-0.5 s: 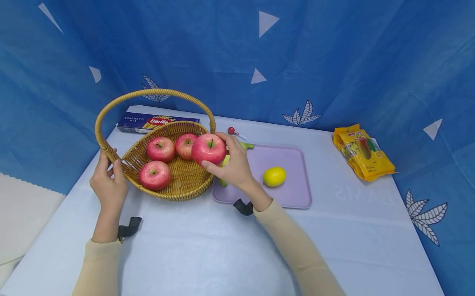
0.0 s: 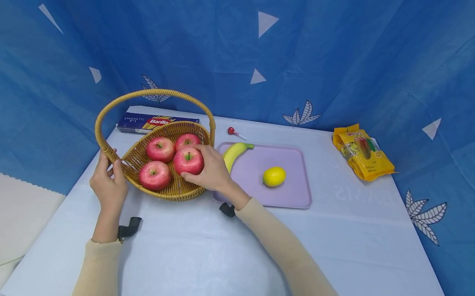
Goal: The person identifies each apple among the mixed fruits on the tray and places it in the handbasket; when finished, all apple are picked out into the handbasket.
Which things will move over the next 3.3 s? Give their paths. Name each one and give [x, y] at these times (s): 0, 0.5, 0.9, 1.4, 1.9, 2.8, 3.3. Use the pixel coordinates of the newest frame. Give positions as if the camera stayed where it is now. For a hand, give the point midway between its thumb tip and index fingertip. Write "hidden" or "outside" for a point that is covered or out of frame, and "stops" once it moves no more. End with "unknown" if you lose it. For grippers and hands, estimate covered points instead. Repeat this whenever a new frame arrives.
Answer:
right hand: [186, 161] [182, 167] [183, 169] [183, 170] [182, 172] [181, 171] [188, 164]

